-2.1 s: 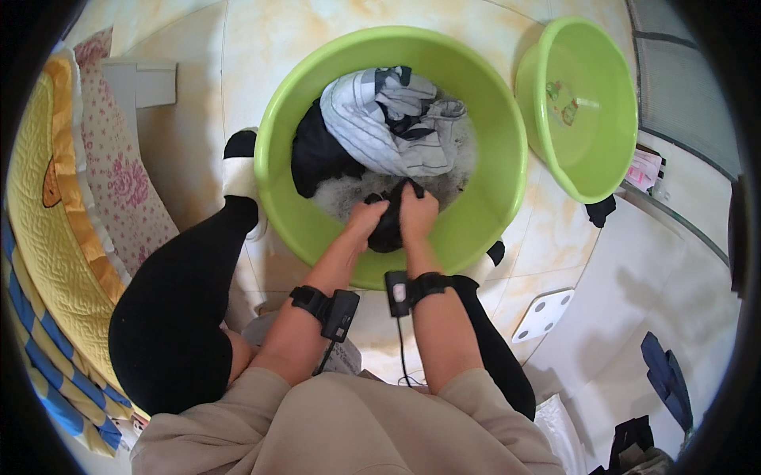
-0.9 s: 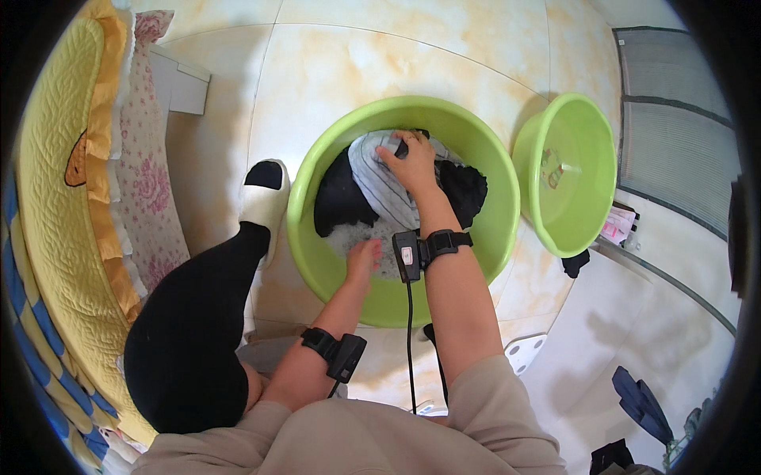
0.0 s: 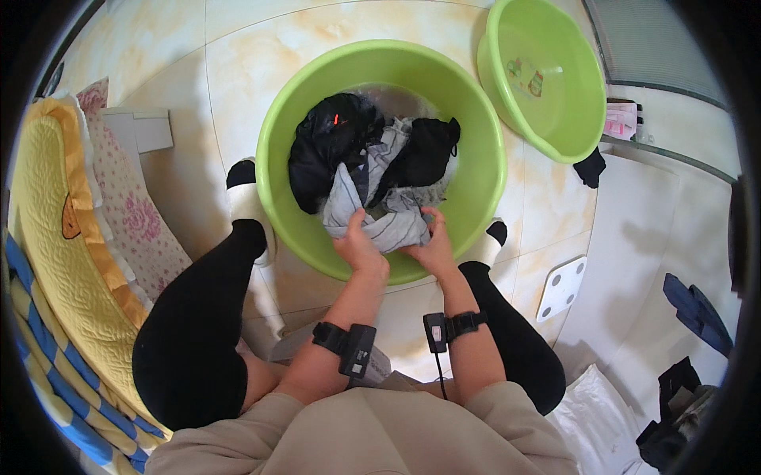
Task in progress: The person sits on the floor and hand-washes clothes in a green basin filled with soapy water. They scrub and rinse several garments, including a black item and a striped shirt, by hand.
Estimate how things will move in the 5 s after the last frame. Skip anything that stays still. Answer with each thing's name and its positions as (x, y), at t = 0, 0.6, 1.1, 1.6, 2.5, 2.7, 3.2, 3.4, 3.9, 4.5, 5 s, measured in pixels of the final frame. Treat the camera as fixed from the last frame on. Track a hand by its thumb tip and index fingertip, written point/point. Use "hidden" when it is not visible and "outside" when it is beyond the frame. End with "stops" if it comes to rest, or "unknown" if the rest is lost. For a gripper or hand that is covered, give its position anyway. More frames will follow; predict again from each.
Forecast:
light grey striped shirt: (375, 208) (364, 196) (374, 189) (369, 192) (368, 186) (365, 190) (370, 185) (365, 187) (362, 180) (366, 186) (365, 179)
small black garment: (424, 152) (427, 149) (407, 114) (419, 119) stops
left hand: (357, 209)/(345, 209) (358, 229)/(338, 206) (355, 231)/(340, 212) (363, 218)/(330, 197) (356, 204)/(368, 203) (368, 203)/(371, 200) (345, 202)/(319, 223) (349, 199)/(352, 216) (363, 190)/(369, 196) (354, 200)/(359, 209) (363, 192)/(372, 195)
right hand: (401, 245)/(423, 211) (397, 178)/(415, 188) (407, 99)/(418, 114) (399, 204)/(411, 193) (358, 245)/(373, 245) (360, 223)/(366, 230) (392, 193)/(416, 185) (372, 205)/(383, 205) (367, 209)/(374, 219) (378, 209)/(392, 205) (357, 222)/(368, 229)

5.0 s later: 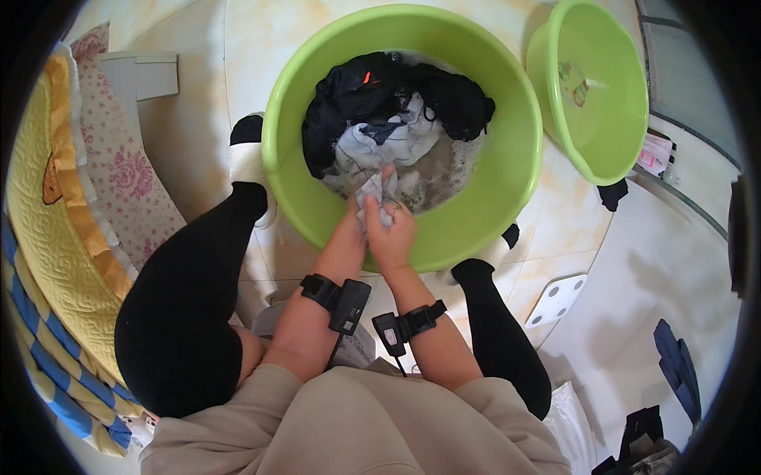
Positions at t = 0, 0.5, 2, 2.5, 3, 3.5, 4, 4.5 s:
light grey striped shirt: (383, 152) (396, 165) (406, 155) (391, 159) (385, 163) (399, 173) (378, 186) (384, 175)
left hand: (378, 167)/(387, 170) (375, 185)/(335, 180) (367, 166)/(347, 162) (352, 160)/(377, 167) (374, 182)/(363, 179) (373, 221)/(378, 212) (344, 201)/(348, 180) (369, 218)/(380, 175)
right hand: (368, 201)/(378, 210) (429, 185)/(437, 185) (408, 187)/(433, 179) (378, 191)/(391, 191) (408, 182)/(413, 193) (407, 155)/(436, 142) (412, 211)/(422, 190) (417, 185)/(417, 166)

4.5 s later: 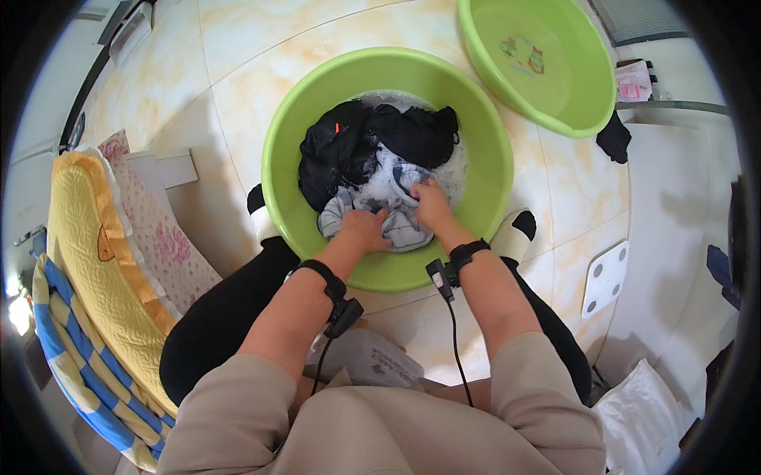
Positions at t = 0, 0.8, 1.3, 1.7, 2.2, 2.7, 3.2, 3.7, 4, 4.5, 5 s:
light grey striped shirt: (386, 208) (390, 221) (376, 217) (371, 219) (372, 219) (369, 216) (364, 199) (376, 209) (374, 209) (375, 208) (388, 206)
left hand: (383, 249)/(383, 209) (395, 205)/(405, 191) (383, 226)/(390, 230) (374, 200)/(391, 202) (393, 208)/(400, 210) (373, 207)/(354, 210) (368, 188)/(375, 193) (382, 200)/(393, 201) (356, 205)/(343, 221) (361, 197)/(388, 199) (378, 220)/(381, 209)
right hand: (420, 208)/(414, 191) (423, 229)/(430, 209) (430, 220)/(430, 183) (407, 230)/(413, 214) (396, 214)/(408, 212) (415, 215)/(427, 189) (382, 226)/(394, 220) (404, 190)/(411, 188) (415, 194)/(432, 184) (370, 234)/(378, 230) (426, 207)/(433, 204)

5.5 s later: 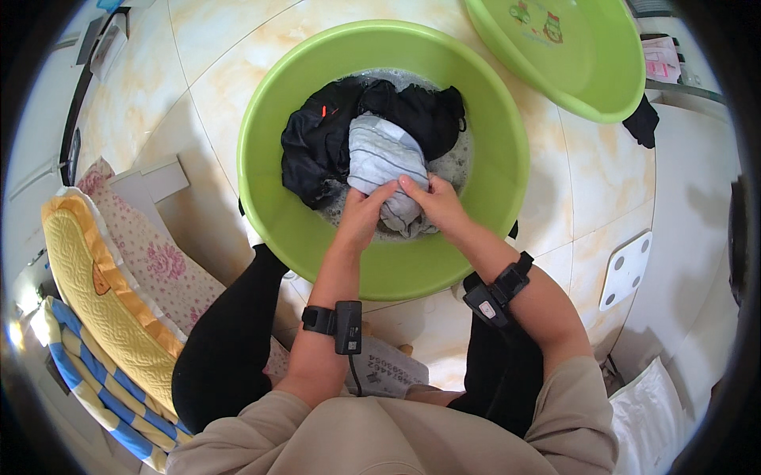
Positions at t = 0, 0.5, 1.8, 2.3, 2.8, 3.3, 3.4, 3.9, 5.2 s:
light grey striped shirt: (388, 169) (421, 171) (399, 175) (390, 183) (370, 202) (388, 203) (387, 199) (379, 216) (387, 205)
small black garment: (422, 116) (422, 116) (422, 116) (422, 116) (387, 155) (401, 137) (416, 106) (396, 104) (397, 106)
left hand: (394, 183)/(389, 167) (362, 208)/(363, 186) (357, 193)/(375, 174) (320, 187)/(306, 186) (315, 182)/(358, 166) (355, 182)/(380, 180) (354, 184)/(378, 183) (351, 189)/(378, 193) (343, 189)/(362, 186)
right hand: (404, 174)/(404, 181) (461, 114)/(457, 127) (437, 164)/(451, 154) (450, 150)/(469, 131) (383, 208)/(397, 184) (393, 175)/(419, 149) (400, 158)/(426, 135) (391, 156)/(402, 145) (401, 200)/(414, 182)

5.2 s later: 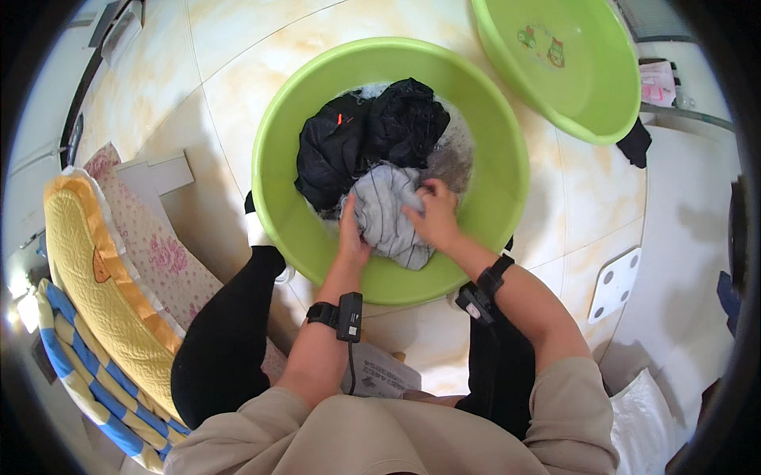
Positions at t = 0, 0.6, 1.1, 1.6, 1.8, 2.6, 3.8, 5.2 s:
light grey striped shirt: (390, 214) (406, 222) (391, 204) (398, 220) (399, 214) (392, 215) (405, 209) (416, 210)
left hand: (349, 196)/(366, 195) (383, 196)/(398, 199) (366, 192)/(371, 196) (382, 197)/(365, 210) (385, 195)/(363, 212) (369, 222)/(335, 212) (383, 229)/(369, 231) (393, 232)/(393, 231)
right hand: (404, 209)/(417, 193) (401, 192)/(420, 187) (407, 220)/(431, 194) (407, 232)/(420, 223) (412, 237)/(420, 222) (415, 215)/(429, 187) (433, 192)/(444, 162) (441, 199)/(452, 168)

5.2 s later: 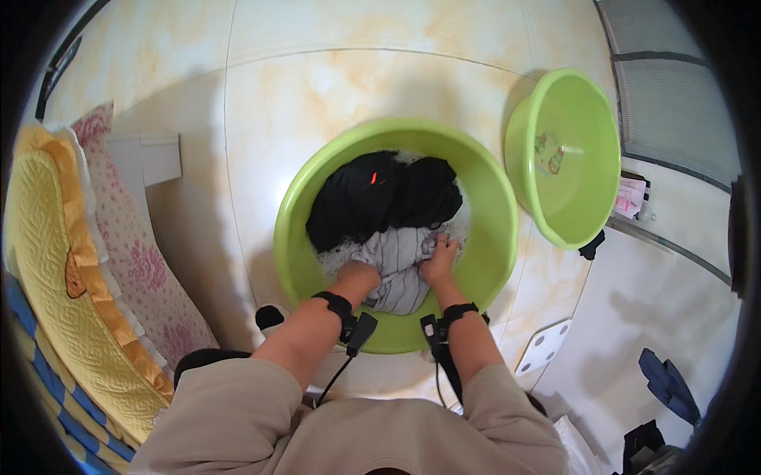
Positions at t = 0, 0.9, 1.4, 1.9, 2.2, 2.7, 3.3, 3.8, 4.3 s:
light grey striped shirt: (395, 264) (387, 258) (364, 250) (383, 261) (382, 263) (385, 259) (406, 259) (384, 265) (388, 265)
left hand: (370, 279)/(367, 277) (344, 255)/(325, 239) (390, 245)/(394, 244) (359, 226)/(373, 235) (376, 229)/(388, 237) (356, 236)/(338, 224) (417, 287)/(408, 241) (359, 271)/(359, 245) (384, 290)/(407, 262)
right hand: (419, 259)/(437, 235) (412, 249)/(428, 239) (408, 243)/(423, 235) (382, 258)/(385, 255) (380, 270)/(380, 278) (396, 248)/(406, 248) (437, 235)/(425, 230) (435, 254)/(448, 255) (399, 250)/(410, 228)

